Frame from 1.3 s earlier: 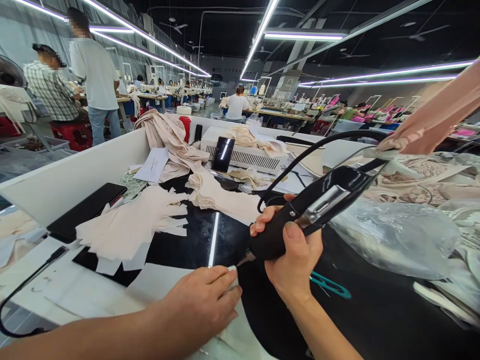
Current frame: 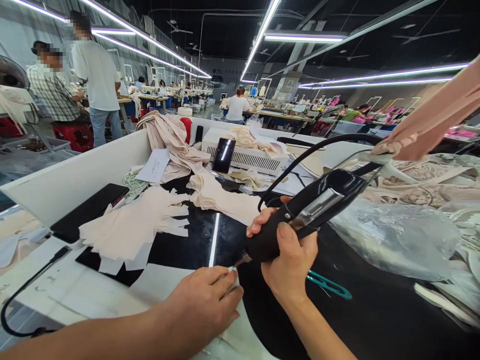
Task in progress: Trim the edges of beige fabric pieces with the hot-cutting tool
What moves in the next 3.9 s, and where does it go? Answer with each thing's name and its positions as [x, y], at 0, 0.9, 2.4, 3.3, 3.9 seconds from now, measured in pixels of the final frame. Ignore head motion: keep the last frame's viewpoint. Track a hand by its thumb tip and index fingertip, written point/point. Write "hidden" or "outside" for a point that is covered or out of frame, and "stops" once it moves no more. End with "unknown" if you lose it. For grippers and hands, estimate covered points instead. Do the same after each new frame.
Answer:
black hot-cutting tool: [304, 214] [317, 209] [360, 259] [353, 250] [369, 260]
small pale fabric piece: [233, 274] [227, 266] [243, 296] stops
left hand: [240, 301]/[238, 291] [234, 291]/[232, 282] [237, 293]/[232, 301] [239, 297]/[235, 305] [242, 297]/[241, 303]
right hand: [275, 215]/[282, 212] [278, 218]/[288, 208] [301, 257]/[323, 249] [304, 248]/[320, 237] [313, 258]/[325, 237]

